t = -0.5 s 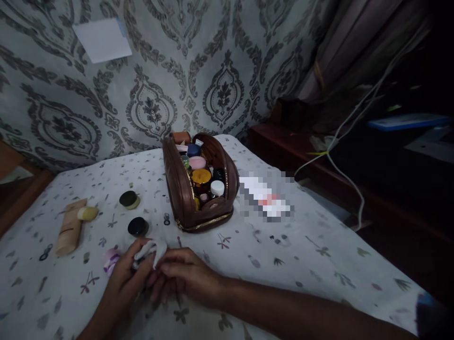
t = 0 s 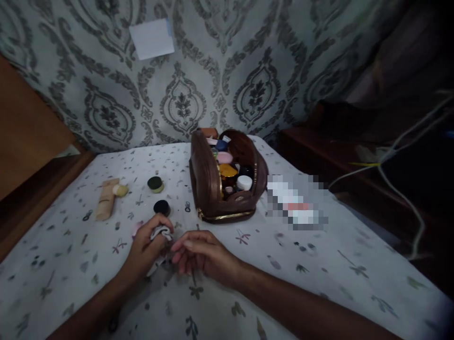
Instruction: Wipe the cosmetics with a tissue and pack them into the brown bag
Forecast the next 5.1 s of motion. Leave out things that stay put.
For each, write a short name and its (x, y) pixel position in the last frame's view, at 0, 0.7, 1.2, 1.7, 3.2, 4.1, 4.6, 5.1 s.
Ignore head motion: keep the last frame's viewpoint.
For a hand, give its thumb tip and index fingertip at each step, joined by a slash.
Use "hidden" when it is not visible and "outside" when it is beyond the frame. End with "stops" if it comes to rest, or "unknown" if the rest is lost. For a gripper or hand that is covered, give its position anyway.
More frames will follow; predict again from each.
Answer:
white tissue: (160, 241) (128, 213) (121, 206) (115, 200) (154, 256) (123, 212) (137, 197) (146, 186)
small cream jar with yellow lid: (121, 190) (121, 190) (121, 188) (130, 192) (167, 265) (174, 253) (177, 247) (178, 245)
left hand: (166, 233)/(169, 232) (131, 212)/(139, 205) (116, 201)/(122, 187) (132, 201)/(132, 189) (158, 251)/(169, 235) (132, 205)/(135, 204) (161, 185)/(155, 178) (159, 184)/(153, 177)
right hand: (183, 242)/(173, 250) (183, 237)/(175, 245) (184, 241)/(174, 251) (176, 250)/(169, 250) (158, 283)/(155, 261) (177, 262)/(167, 249) (180, 256)/(172, 240) (175, 260)/(174, 230)

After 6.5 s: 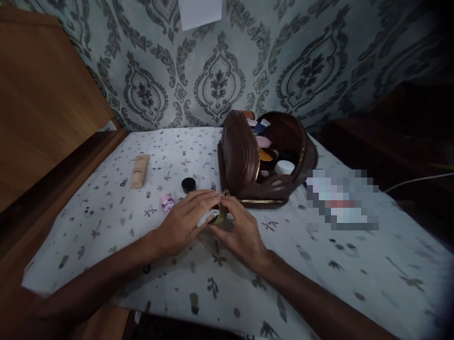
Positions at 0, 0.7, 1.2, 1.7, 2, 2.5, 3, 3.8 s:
white tissue: (207, 216) (206, 211) (218, 231) (207, 222) (206, 221) (203, 222) (194, 214) (202, 214)
small jar with dark green lid: (221, 213) (222, 208) (225, 222) (216, 216) (215, 214) (211, 215) (215, 214) (209, 221)
left hand: (212, 217)/(224, 199) (211, 216)/(211, 198) (215, 223)/(217, 220) (220, 230)/(212, 206) (222, 233)/(210, 202) (218, 241)/(208, 202) (207, 221)/(208, 203) (219, 224)/(209, 212)
right hand: (209, 219)/(210, 204) (214, 214)/(219, 200) (217, 226)/(209, 210) (213, 226)/(207, 209) (216, 227)/(207, 209) (201, 239)/(204, 208) (212, 233)/(201, 204) (217, 223)/(205, 202)

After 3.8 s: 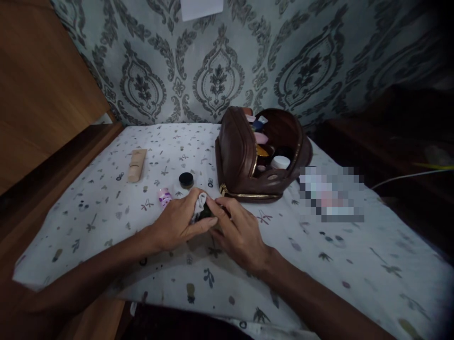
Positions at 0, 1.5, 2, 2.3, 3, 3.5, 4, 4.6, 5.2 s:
white tissue: (200, 207) (205, 213) (195, 208) (197, 209) (208, 203) (197, 210) (193, 216) hidden hidden
small jar with dark green lid: (207, 213) (212, 221) (212, 204) (214, 200) (217, 196) (215, 200) (221, 205) (304, 132) (281, 142)
left hand: (216, 216)/(207, 205) (207, 214)/(216, 211) (200, 193)/(206, 201) (202, 195)/(206, 199) (205, 212)/(220, 202) (205, 201)/(212, 194) (210, 195)/(209, 182) (228, 169)/(254, 163) (239, 189)/(248, 173)
right hand: (215, 216)/(203, 195) (204, 221)/(202, 205) (204, 219)/(206, 198) (211, 207)/(209, 187) (215, 206)/(213, 190) (215, 209)/(215, 189) (215, 216)/(218, 191) (297, 143)/(303, 117) (278, 148)/(271, 133)

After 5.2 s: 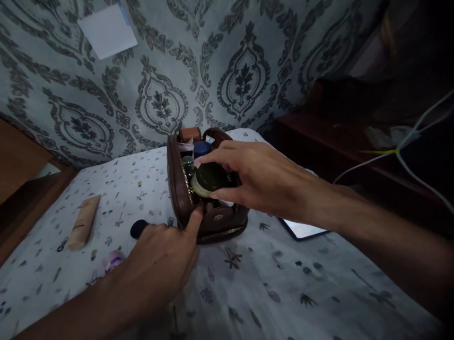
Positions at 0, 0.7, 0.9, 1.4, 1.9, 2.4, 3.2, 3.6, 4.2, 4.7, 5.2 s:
white tissue: hidden hidden hidden hidden hidden hidden (82, 290) (103, 285) (135, 278) (116, 289) (143, 265)
small cream jar with yellow lid: (156, 276) (156, 276) (156, 276) (156, 276) (156, 276) (156, 276) (152, 274) (159, 269) (165, 272) (154, 268) (156, 278)
small jar with dark green lid: (210, 179) (200, 194) (200, 196) hidden hidden hidden hidden hidden hidden hidden hidden
pink and white cosmetic tube: (114, 263) (114, 263) (114, 263) (114, 263) (114, 263) (114, 263) (114, 263) (117, 278) (105, 253) stops
left hand: (186, 240)/(197, 211) (183, 249)/(198, 220) (191, 251)/(201, 221) (183, 281)/(197, 252) (156, 330)/(176, 304) (151, 333)/(169, 312) (98, 294)/(111, 256) (100, 290)/(117, 259) (133, 277)/(143, 249) (110, 294)/(127, 268) (132, 280)/(149, 258)
right hand: (208, 188)/(198, 171) (201, 204)/(191, 194) (203, 205)/(191, 198) (211, 208)/(201, 223) (226, 214)/(206, 215) (204, 221)/(197, 227) (147, 311)/(139, 280) (149, 288)/(141, 268) (151, 292)/(150, 274) (141, 291)/(141, 276) (137, 303)/(141, 282)

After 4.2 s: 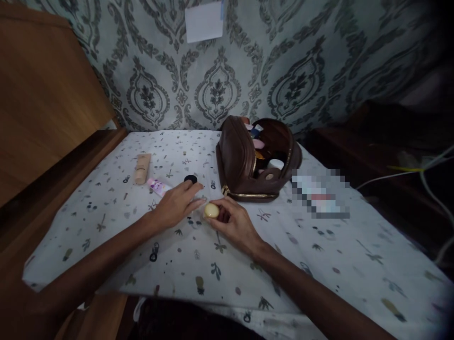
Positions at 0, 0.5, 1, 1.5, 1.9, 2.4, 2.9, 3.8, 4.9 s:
white tissue: (199, 204) (185, 207) (209, 195) (205, 201) (202, 214) (201, 213) (201, 219) (198, 219) (191, 223)
small cream jar with yellow lid: (211, 212) (204, 206) (206, 213) (210, 206) (212, 206) (209, 208) (209, 207) (209, 206) (203, 212)
left hand: (202, 200)/(203, 190) (182, 208)/(192, 197) (201, 202)/(212, 193) (197, 218)/(208, 186) (194, 214)/(212, 192) (209, 219)/(210, 202) (205, 213)/(201, 216) (204, 205)/(200, 211) (197, 198)/(196, 214)
right hand: (208, 217)/(207, 206) (201, 213)/(202, 204) (198, 220)/(201, 209) (205, 212)/(206, 205) (212, 212)/(210, 210) (215, 215)/(204, 199) (213, 219)/(198, 204) (204, 215)/(203, 197) (198, 224)/(201, 204)

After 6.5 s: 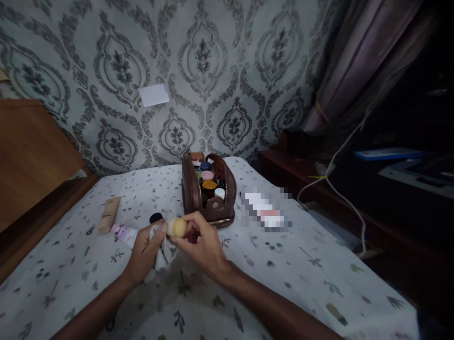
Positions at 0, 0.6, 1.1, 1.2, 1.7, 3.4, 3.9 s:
white tissue: (162, 250) (202, 224) (203, 220) (203, 219) (200, 221) (178, 227) (126, 228)
small cream jar with yellow lid: (178, 228) (238, 196) (244, 195) (244, 195) (221, 181) (205, 179) hidden
left hand: (168, 223)/(165, 241) (201, 221)/(208, 199) (202, 215)/(210, 205) (202, 213)/(208, 205) (201, 214)/(205, 207) (178, 222)/(185, 212) (128, 210)/(130, 211)
right hand: (172, 237)/(181, 224) (232, 205)/(240, 196) (237, 207)/(244, 196) (238, 207)/(245, 196) (219, 190)/(218, 182) (231, 184)/(229, 183) unknown

